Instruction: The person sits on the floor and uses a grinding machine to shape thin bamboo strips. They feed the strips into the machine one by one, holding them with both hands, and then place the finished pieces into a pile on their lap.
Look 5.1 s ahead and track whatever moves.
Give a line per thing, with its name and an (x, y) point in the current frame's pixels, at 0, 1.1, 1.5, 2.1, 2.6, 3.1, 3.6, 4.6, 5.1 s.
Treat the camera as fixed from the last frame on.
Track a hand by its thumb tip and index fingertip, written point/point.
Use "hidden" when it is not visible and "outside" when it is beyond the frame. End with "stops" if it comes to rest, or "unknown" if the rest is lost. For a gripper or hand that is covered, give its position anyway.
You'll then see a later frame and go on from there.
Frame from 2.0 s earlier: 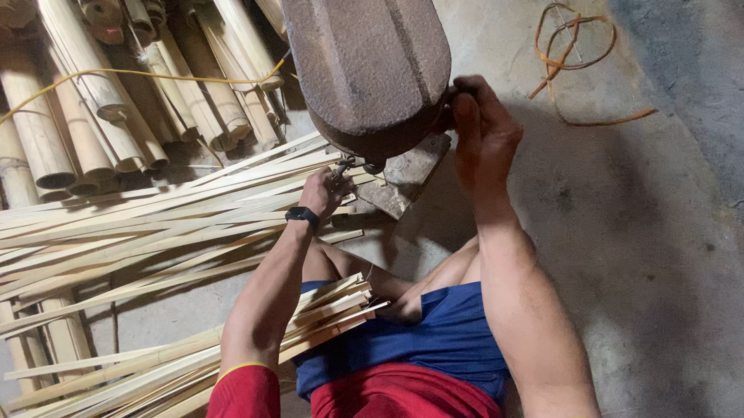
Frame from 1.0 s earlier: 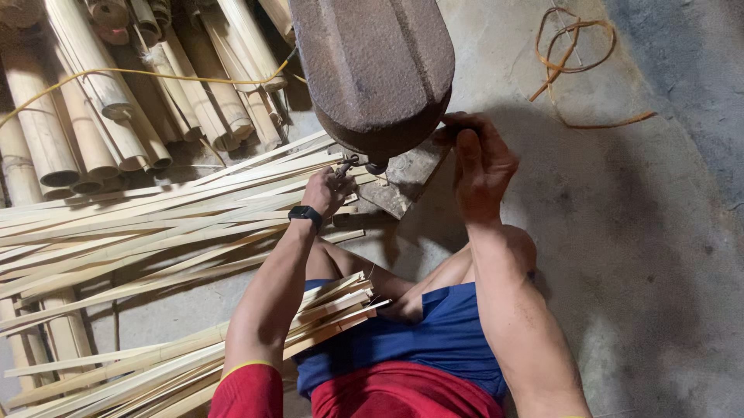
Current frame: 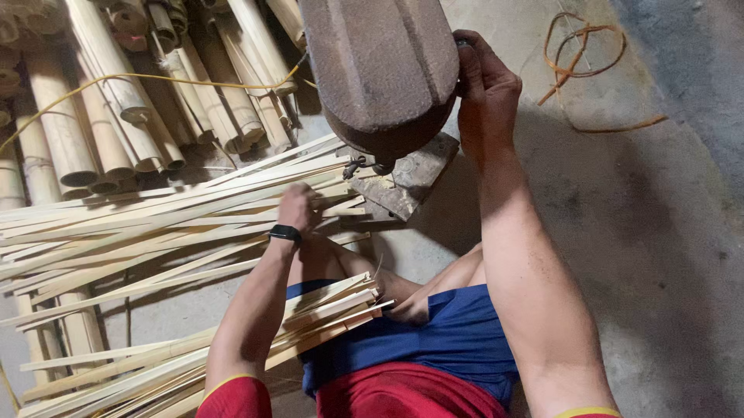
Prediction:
drill press lever with black knob: (460, 49) (462, 65) (460, 66) (462, 69) (463, 101) (464, 112) (461, 130) (455, 52) (458, 60)
thin bamboo strip: hidden (199, 291) (188, 267) (188, 227) (189, 229) (191, 231) (192, 231) hidden hidden
thin bamboo strip: hidden hidden hidden hidden hidden hidden hidden (198, 306) (188, 243)
left hand: (325, 205)/(327, 199) (332, 217)/(331, 214) (344, 197)/(343, 186) (349, 187)/(350, 182) (335, 173)/(343, 171) (354, 185)/(352, 179) (354, 184)/(351, 179) (331, 222)/(331, 214) (344, 191)/(344, 184)
right hand: (463, 51)/(449, 36) (460, 69)/(453, 50) (459, 69)/(451, 51) (460, 73)/(454, 53) (466, 106)/(462, 84) (468, 121)/(461, 98) (466, 136)/(455, 117) (454, 50)/(441, 40) (459, 58)/(445, 45)

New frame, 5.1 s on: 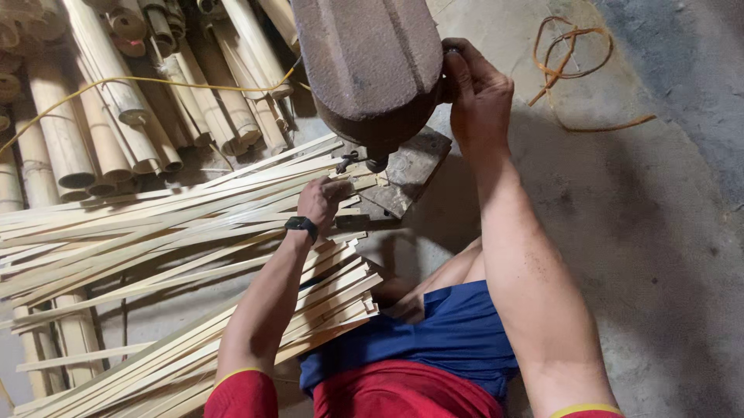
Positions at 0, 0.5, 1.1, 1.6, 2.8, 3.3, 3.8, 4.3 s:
drill press lever with black knob: (449, 56) (457, 66) (457, 108) (458, 125) (451, 46) (450, 52) stops
thin bamboo strip: hidden hidden hidden hidden (182, 324) (185, 304) (188, 248) (194, 228)
left hand: (345, 190)/(344, 183) (350, 186)/(352, 180) (347, 188)/(350, 182) (351, 187)/(353, 181) (313, 246)/(318, 240) (307, 219)/(308, 215) (342, 186)/(337, 183) (343, 182)/(337, 180)
right hand: (449, 54)/(437, 42) (458, 69)/(446, 55) (460, 115)/(453, 96) (460, 129)/(448, 114) (450, 46)/(434, 40) (448, 52)/(438, 41) (450, 55)/(437, 46) (452, 59)/(440, 44)

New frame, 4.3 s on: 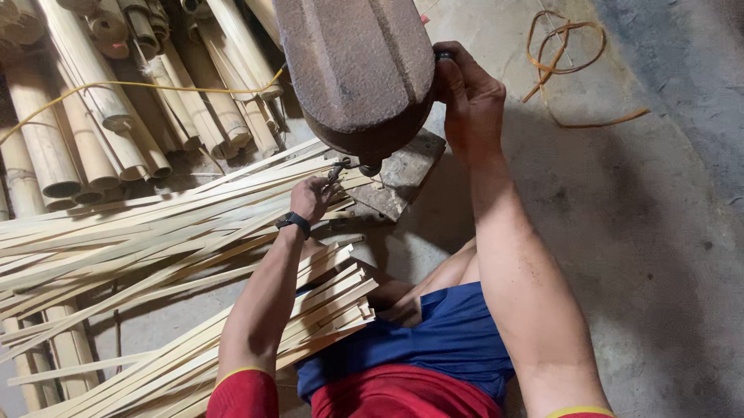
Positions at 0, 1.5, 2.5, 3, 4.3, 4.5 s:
drill press lever with black knob: (443, 60) (450, 130) (445, 99) (439, 64) (443, 86) (445, 104)
thin bamboo strip: hidden hidden hidden (185, 338) (177, 255) (178, 253)
left hand: (337, 186)/(331, 184) (339, 189)/(332, 188) (339, 190)/(334, 187) (308, 250)/(304, 246) (340, 198)/(342, 190) (339, 198)/(340, 191)
right hand: (442, 64)/(430, 49) (454, 136)/(440, 119) (450, 98)/(440, 93) (439, 64)/(423, 60) (442, 88)/(432, 76) (446, 107)/(438, 95)

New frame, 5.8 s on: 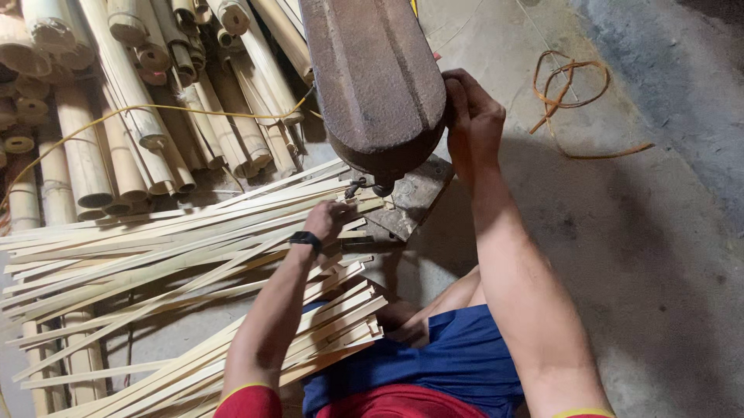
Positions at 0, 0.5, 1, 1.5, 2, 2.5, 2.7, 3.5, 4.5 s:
drill press lever with black knob: (451, 85) (448, 84) (449, 88) (447, 89) (453, 97) (458, 130) (459, 139) (463, 155) (453, 87)
thin bamboo strip: hidden (196, 343) (196, 270) (196, 254) (198, 252) (200, 254) (201, 252) (201, 251) (193, 257)
left hand: (343, 216)/(354, 205) (311, 268)/(313, 252) (346, 221)/(344, 215) (352, 211)/(352, 205) (356, 209)/(355, 205) (357, 209)/(356, 208) (357, 211)/(354, 209) (358, 210)/(356, 207) (313, 223)/(316, 214)
right hand: (448, 80)/(433, 87) (447, 79)/(431, 85) (445, 85)/(434, 83) (446, 87)/(435, 84) (451, 98)/(437, 95) (461, 131)/(453, 126) (465, 143)/(453, 135) (467, 156)/(452, 146) (449, 80)/(434, 91)

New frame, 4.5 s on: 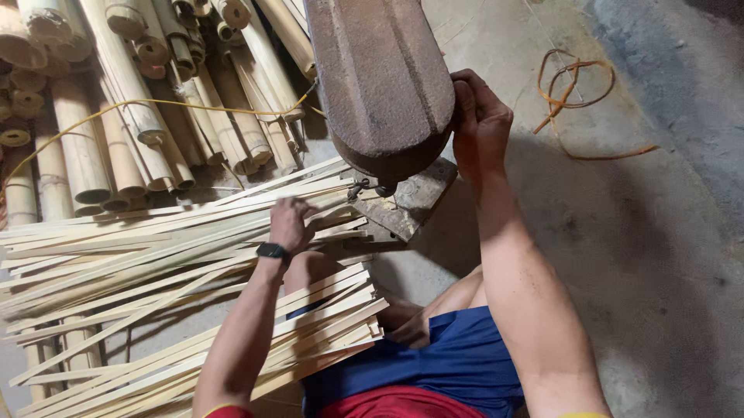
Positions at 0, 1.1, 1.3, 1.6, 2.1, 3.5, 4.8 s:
drill press lever with black knob: (459, 86) (456, 93) (458, 98) (462, 120) (463, 142) (467, 157) (456, 91)
left hand: (313, 221)/(316, 212) (353, 211)/(352, 202) (354, 211)/(351, 204) (355, 212)/(352, 204) (353, 211)/(352, 204) (356, 211)/(354, 204) (344, 216)/(343, 209)
right hand: (456, 79)/(440, 90) (456, 89)/(442, 88) (457, 96)/(443, 95) (466, 121)/(455, 112) (469, 148)/(450, 140) (469, 160)/(458, 149) (455, 87)/(438, 90)

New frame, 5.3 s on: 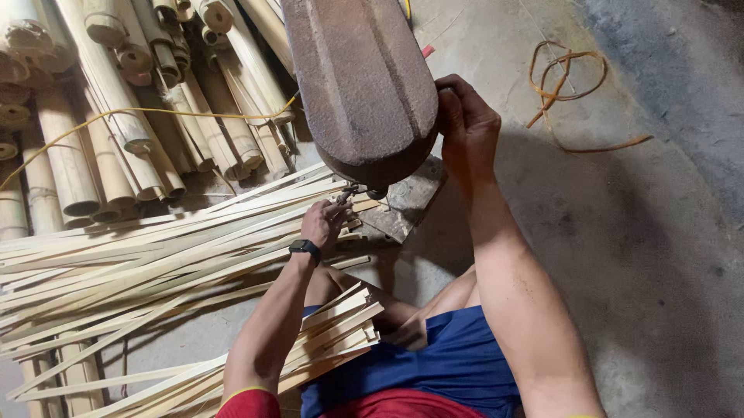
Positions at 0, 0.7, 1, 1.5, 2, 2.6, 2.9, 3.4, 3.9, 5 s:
drill press lever with black knob: (444, 92) (452, 120) (453, 139) (456, 151) (458, 165) (449, 90) (448, 88) (447, 91) stops
thin bamboo strip: hidden hidden hidden hidden hidden hidden hidden (200, 333) (203, 325) (195, 283)
left hand: (349, 212)/(348, 207) (350, 210)/(348, 205) (350, 211)/(349, 204) (350, 211)/(349, 204) (351, 212)/(349, 208) (342, 214)/(341, 208) (330, 276)/(329, 264) (335, 267)/(338, 254) (334, 244)/(338, 232) (352, 213)/(345, 212)
right hand: (442, 90)/(428, 94) (456, 121)/(443, 115) (457, 142)/(443, 134) (459, 154)/(442, 142) (459, 170)/(452, 154) (448, 82)/(432, 93) (446, 81)/(429, 93) (446, 89)/(430, 92) (444, 94)/(430, 92) (444, 98)/(433, 90)

